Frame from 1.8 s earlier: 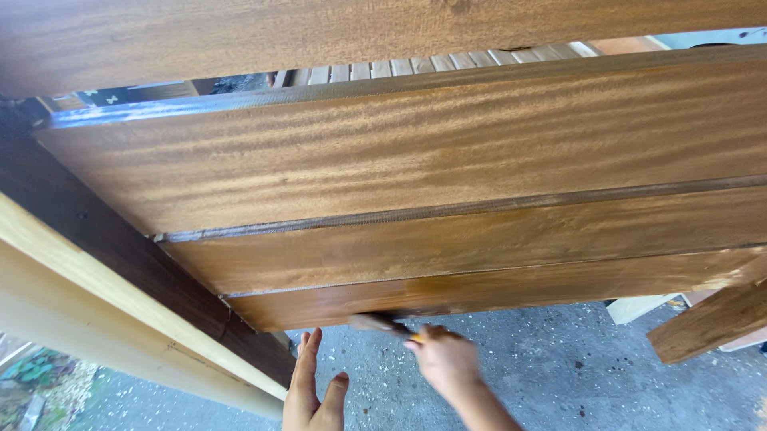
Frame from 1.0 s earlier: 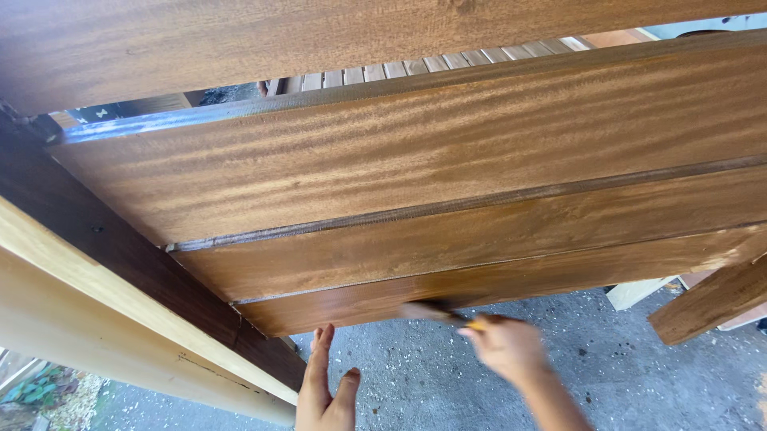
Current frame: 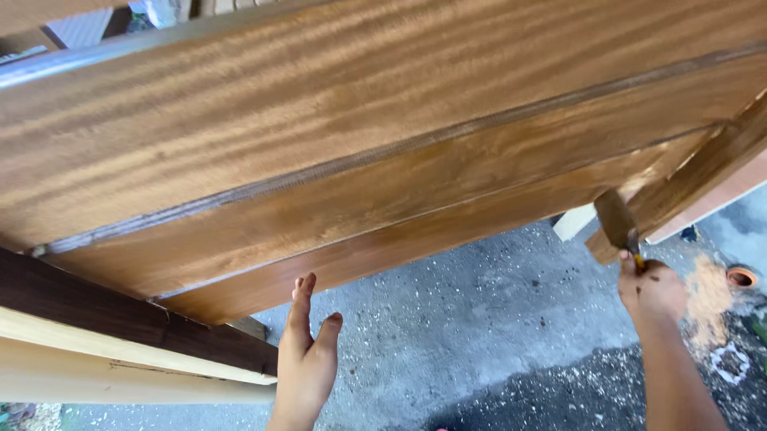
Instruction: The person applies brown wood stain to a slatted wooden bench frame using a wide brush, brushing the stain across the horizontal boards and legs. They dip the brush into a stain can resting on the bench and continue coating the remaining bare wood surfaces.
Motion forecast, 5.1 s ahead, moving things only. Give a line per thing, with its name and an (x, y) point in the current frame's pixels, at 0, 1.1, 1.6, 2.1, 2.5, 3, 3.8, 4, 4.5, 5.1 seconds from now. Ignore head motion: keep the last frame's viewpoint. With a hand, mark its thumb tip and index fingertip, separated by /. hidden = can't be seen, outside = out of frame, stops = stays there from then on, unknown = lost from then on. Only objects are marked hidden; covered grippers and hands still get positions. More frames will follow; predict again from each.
wide paintbrush with yellow handle: (622, 230) (229, 320) (453, 240) (619, 202) (596, 201) (354, 274) (237, 299) (224, 294) (269, 310) (378, 271)
left hand: (333, 320)/(309, 280) (225, 368)/(185, 335) (319, 329)/(287, 289) (399, 312)/(371, 267) (385, 316)/(357, 271) (278, 347)/(238, 312) (213, 384)/(165, 358) (220, 378)/(173, 350) (213, 373)/(163, 348) (219, 367)/(175, 341)
right hand: (613, 252)/(628, 267) (252, 353)/(270, 359) (487, 254)/(487, 262) (658, 224)/(653, 231) (596, 233)/(589, 235) (349, 312)/(339, 315) (271, 308)/(274, 324) (253, 303)/(260, 318) (290, 319)/(308, 331) (401, 277)/(417, 290)

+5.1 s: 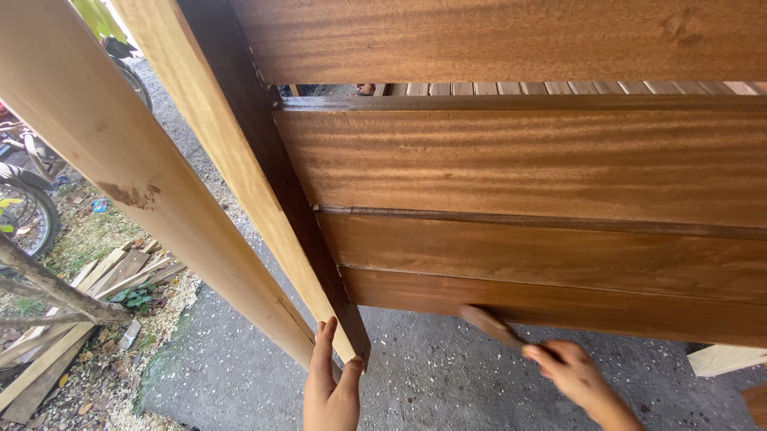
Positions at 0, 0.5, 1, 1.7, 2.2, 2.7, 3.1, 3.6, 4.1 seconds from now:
wide paintbrush with yellow handle: (499, 330) (377, 298) (533, 315) outside outside outside outside outside outside
left hand: (356, 358)/(330, 320) (357, 354)/(334, 313) (420, 351)/(395, 304) (700, 417)/(669, 346) (677, 408)/(658, 335) (664, 404)/(646, 333) (667, 393)/(649, 326) (632, 392)/(619, 329) (663, 415)/(648, 350)
right hand: (524, 347)/(535, 368) (399, 317)/(413, 330) (568, 340)/(582, 337) outside outside outside outside outside outside

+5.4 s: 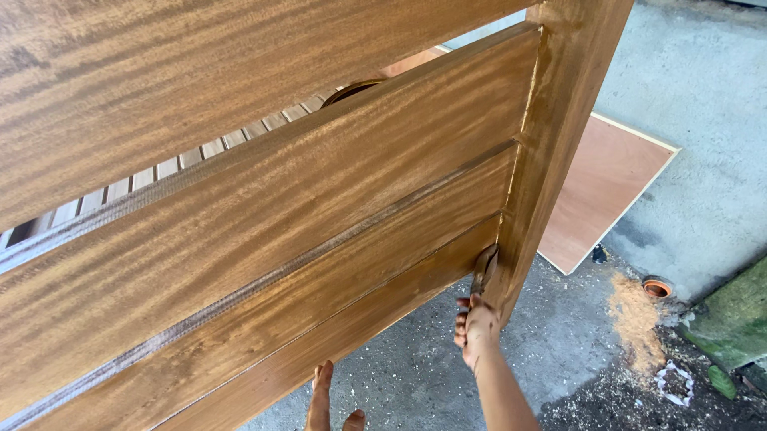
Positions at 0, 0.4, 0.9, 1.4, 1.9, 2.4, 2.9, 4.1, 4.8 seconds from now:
wide paintbrush with yellow handle: (481, 277) (486, 269) (430, 314) (446, 304) (453, 295) (441, 301) (309, 392) (473, 291) outside
left hand: (359, 411)/(329, 363) (363, 406)/(335, 359) (366, 407)/(338, 359) (352, 420)/(321, 372) outside/(306, 379) outside/(291, 382) outside/(260, 396) outside/(227, 412) outside
right hand: (473, 304)/(451, 312) (481, 299)/(464, 308) (428, 336)/(409, 348) (438, 332)/(419, 338) (442, 318)/(423, 325) (431, 319)/(415, 329) (321, 399)/(307, 409) (462, 311)/(450, 316) outside

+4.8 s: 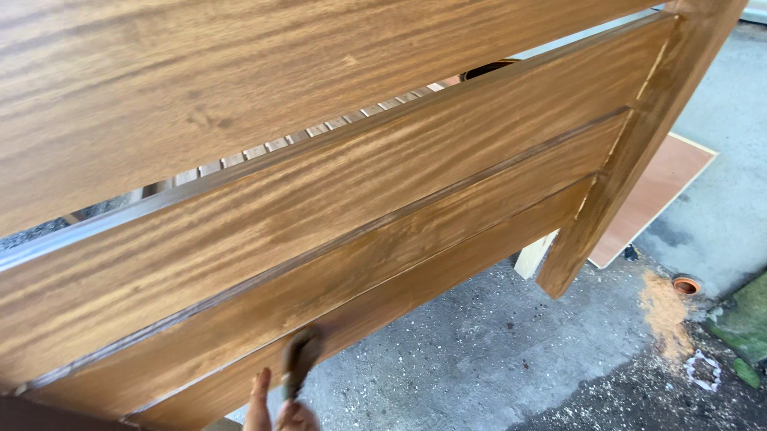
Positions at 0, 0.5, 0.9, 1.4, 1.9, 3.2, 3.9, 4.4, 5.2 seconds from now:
wide paintbrush with yellow handle: (297, 365) (276, 391) (321, 346) (411, 281) (305, 332) (590, 188) (348, 312) (171, 395) (133, 346)
left hand: (294, 403)/(261, 359) (256, 422)/(214, 378) (279, 400)/(241, 357) (287, 381)/(250, 339) (288, 397)/(249, 355) (462, 321)/(431, 283) (293, 397)/(252, 364) outside outside
right hand: (325, 365)/(316, 383) (300, 425)/(317, 418) (350, 370)/(365, 363) (424, 308)/(435, 319) (332, 355)/(337, 362) (599, 216)/(605, 217) (368, 342)/(376, 331) (207, 424)/(207, 416) (180, 349)/(198, 343)

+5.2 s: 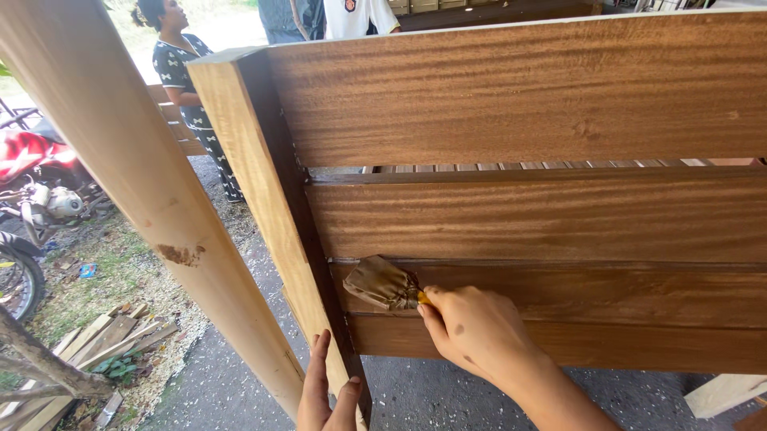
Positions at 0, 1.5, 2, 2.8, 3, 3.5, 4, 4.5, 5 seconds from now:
wide paintbrush with yellow handle: (393, 289) outside outside outside outside outside outside outside outside
left hand: (353, 381)/(324, 332) (615, 401)/(594, 331) (722, 423)/(690, 343) outside outside outside outside outside outside
right hand: (425, 309)/(431, 310) outside outside outside outside outside outside outside outside

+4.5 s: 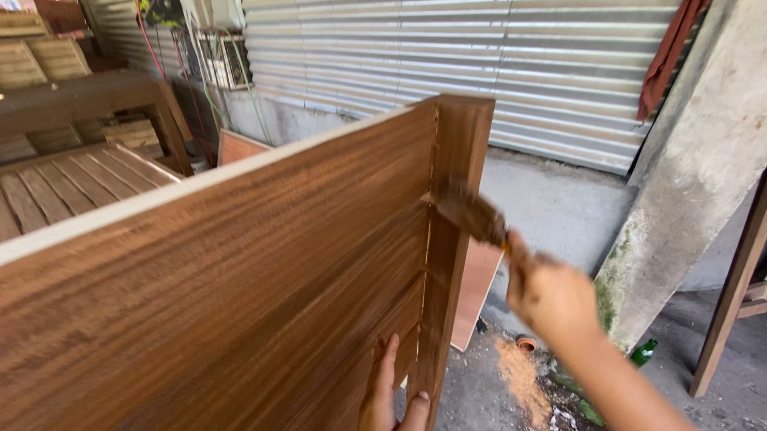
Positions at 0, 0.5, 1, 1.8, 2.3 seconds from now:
wide paintbrush with yellow handle: (481, 219) (442, 337) (429, 397) (416, 423) (433, 391)
left hand: (414, 397)/(389, 339) (411, 428)/(382, 371) outside/(374, 414) outside/(370, 425) outside/(382, 424)
right hand: (516, 265)/(511, 231) (474, 388)/(467, 350) outside/(446, 401) outside/(430, 430) (456, 418)/(460, 415)

